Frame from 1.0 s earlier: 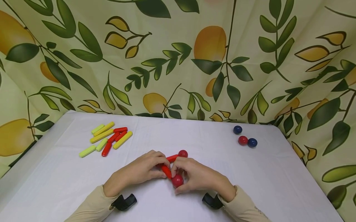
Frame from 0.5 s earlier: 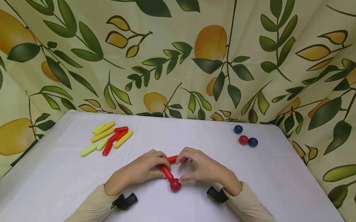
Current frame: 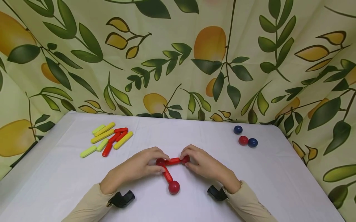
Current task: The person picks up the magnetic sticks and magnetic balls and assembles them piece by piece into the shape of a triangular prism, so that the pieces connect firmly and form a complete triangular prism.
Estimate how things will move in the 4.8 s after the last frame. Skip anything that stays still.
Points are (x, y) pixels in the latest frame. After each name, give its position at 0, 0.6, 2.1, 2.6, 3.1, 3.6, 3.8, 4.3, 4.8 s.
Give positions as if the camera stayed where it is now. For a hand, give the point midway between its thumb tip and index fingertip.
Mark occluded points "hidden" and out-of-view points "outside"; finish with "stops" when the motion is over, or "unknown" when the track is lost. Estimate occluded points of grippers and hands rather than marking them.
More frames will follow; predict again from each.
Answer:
red magnetic stick-and-ball structure: (170, 169) (172, 169) (174, 165) (173, 163) (173, 163) (175, 164) (175, 164) (175, 165) (179, 164)
short red magnetic stick: (121, 136) (121, 136) (119, 137) (123, 136) (126, 138) (126, 135) (136, 137) (152, 147) (169, 164)
left hand: (168, 167) (155, 152) (122, 140) (122, 139) (123, 142) (124, 137) (134, 139) (152, 150) (171, 167)
right hand: (185, 165) (187, 166) (189, 169) (189, 172) (188, 174) (189, 178) stops

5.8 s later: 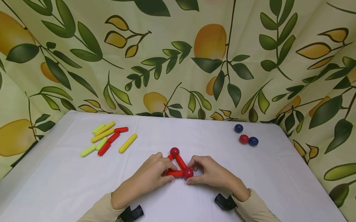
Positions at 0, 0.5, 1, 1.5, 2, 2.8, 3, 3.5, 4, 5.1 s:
left hand: (177, 177) (165, 176) (168, 178) (167, 177) (170, 183) (162, 163) (158, 157) (141, 142) (127, 138) (119, 139)

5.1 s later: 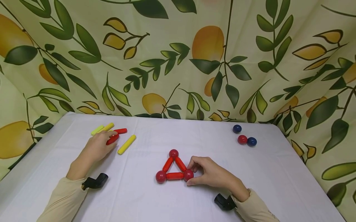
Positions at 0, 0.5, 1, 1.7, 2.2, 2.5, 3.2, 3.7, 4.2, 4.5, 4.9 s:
red magnetic stick-and-ball structure: (175, 168) (174, 168) (174, 168) (174, 170) (172, 173) (171, 175) (169, 179) (170, 180) (174, 173) stops
short red magnetic stick: (175, 176) (175, 176) (175, 176) (174, 178) (173, 181) (172, 184) (171, 188) (173, 188) (181, 177) (182, 175) (182, 174)
short red magnetic stick: (112, 139) (117, 142) (118, 138) (131, 139) (149, 147) (158, 153) (163, 158) stops
left hand: (117, 140) (119, 145) (120, 140) (132, 142) (150, 151) (159, 157) (165, 161) (165, 165) (164, 168) stops

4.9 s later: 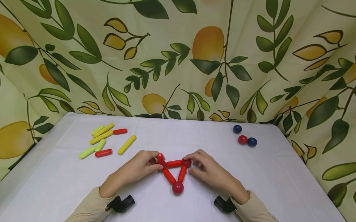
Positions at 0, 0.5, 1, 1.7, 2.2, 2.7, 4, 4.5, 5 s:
short red magnetic stick: (103, 153) (103, 153) (103, 153) (103, 153) (103, 153) (106, 153) (127, 149) (140, 153) (150, 161)
left hand: (164, 168) (152, 156) (140, 150) (126, 152) (115, 154) (108, 156) (129, 153) (141, 158) (151, 163)

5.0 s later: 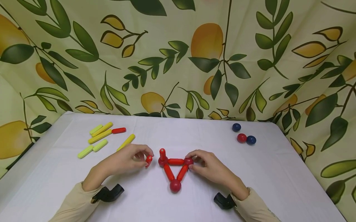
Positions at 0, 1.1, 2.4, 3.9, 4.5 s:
short red magnetic stick: (182, 173) (183, 171) (184, 171) (188, 172) (185, 165)
short red magnetic stick: (162, 154) (164, 152) (164, 153) (164, 167) (164, 170)
short red magnetic stick: (149, 160) (173, 173) (177, 178) (190, 184) (194, 172)
left hand: (150, 162) (175, 175) (179, 185) (168, 177) (168, 181)
right hand: (189, 165) (190, 163) (190, 164) (192, 184) (193, 180)

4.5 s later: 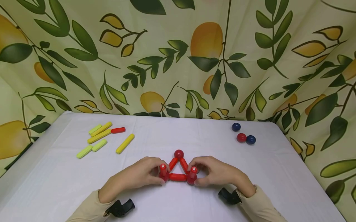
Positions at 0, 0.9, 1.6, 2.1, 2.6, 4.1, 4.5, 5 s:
short red magnetic stick: (164, 170) (164, 171) (164, 170) (164, 171) (164, 171) (164, 172) (165, 174) (172, 181)
short red magnetic stick: (194, 172) (194, 171) (194, 171) (194, 171) (194, 171) (194, 171) (195, 171) (196, 164)
red magnetic ball: (241, 138) (241, 138) (241, 138) (241, 138) (241, 138) (221, 140) (215, 142) (210, 144)
left hand: (167, 181) (170, 180) (170, 180) (170, 180) (170, 180) (170, 181) (169, 185) (174, 188)
right hand: (193, 180) (207, 156) (226, 141) (237, 138) (239, 139) (221, 142) (215, 144) (210, 147)

